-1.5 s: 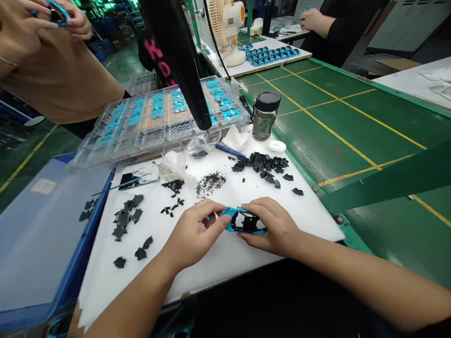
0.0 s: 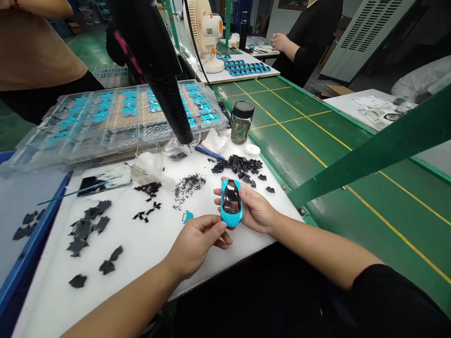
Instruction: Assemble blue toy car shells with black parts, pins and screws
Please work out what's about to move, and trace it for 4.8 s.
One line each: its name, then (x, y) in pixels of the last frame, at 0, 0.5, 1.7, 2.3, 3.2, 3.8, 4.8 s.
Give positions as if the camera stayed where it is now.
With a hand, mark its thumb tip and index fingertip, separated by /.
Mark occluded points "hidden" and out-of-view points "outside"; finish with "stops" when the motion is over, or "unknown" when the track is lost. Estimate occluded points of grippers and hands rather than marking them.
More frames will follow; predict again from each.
left hand: (225, 222)/(231, 228) (227, 221)/(232, 226) (230, 218)/(231, 229) (237, 234)/(238, 238) (234, 240)/(236, 217) (221, 237)/(233, 220) (245, 273)/(250, 253)

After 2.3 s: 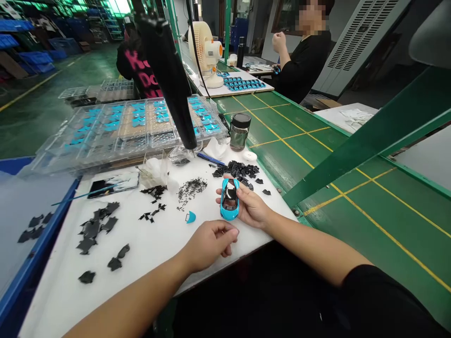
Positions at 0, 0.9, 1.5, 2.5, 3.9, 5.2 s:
left hand: (236, 230)/(237, 236) (233, 237)/(235, 215) (222, 233)/(233, 217) (244, 266)/(248, 247) (240, 249)/(242, 241) (226, 219)/(227, 231)
right hand: (236, 189)/(226, 177) (236, 190)/(227, 178) (233, 193)/(223, 181) (237, 189)/(228, 178) (239, 186)/(230, 175) (231, 192)/(222, 188)

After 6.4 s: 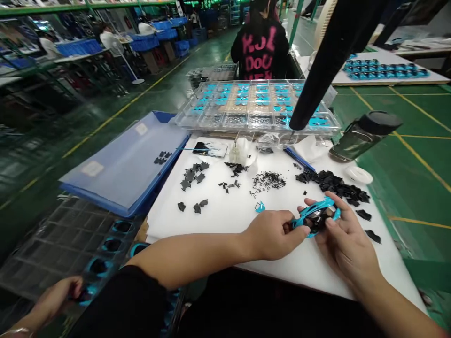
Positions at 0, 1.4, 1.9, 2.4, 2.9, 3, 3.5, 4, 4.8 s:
blue toy car shell: (316, 217) hidden hidden (316, 220) (313, 221) (314, 221) (311, 225) (315, 227) (317, 228)

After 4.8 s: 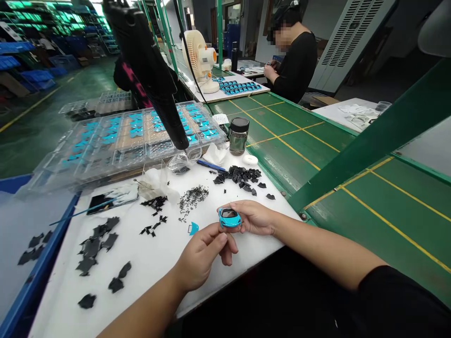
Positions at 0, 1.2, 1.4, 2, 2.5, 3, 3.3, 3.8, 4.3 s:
blue toy car shell: (230, 218) (231, 209) (231, 213) (225, 227) (227, 228) (230, 224) (228, 228) (222, 243) (221, 242)
left hand: (226, 233)/(238, 233) (215, 221)/(217, 227) (210, 215)/(211, 224) (207, 211)/(206, 223) (209, 212)/(211, 225) (209, 212)/(212, 217) (210, 215)/(215, 211) (220, 215)/(219, 222) (211, 211)/(217, 222)
right hand: (230, 204)/(221, 212) (235, 209)/(237, 191) (233, 212)/(239, 199) (230, 229)/(217, 218) (228, 221)/(219, 219) (230, 212)/(222, 218) (230, 215)/(219, 221) (223, 243)/(213, 227) (224, 242)/(211, 231)

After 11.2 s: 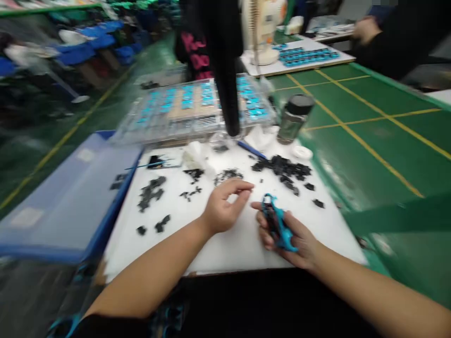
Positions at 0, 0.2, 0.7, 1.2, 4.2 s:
blue toy car shell: (277, 223) (271, 221) (268, 220) (266, 216) hidden
left hand: (249, 194)/(255, 191) (249, 204)/(258, 202) (114, 163)/(126, 176) (156, 209)/(153, 211) (113, 185)/(109, 185)
right hand: (282, 211)/(258, 208) (272, 213)/(262, 207) (271, 202)/(257, 204) (272, 198)/(256, 202) unknown

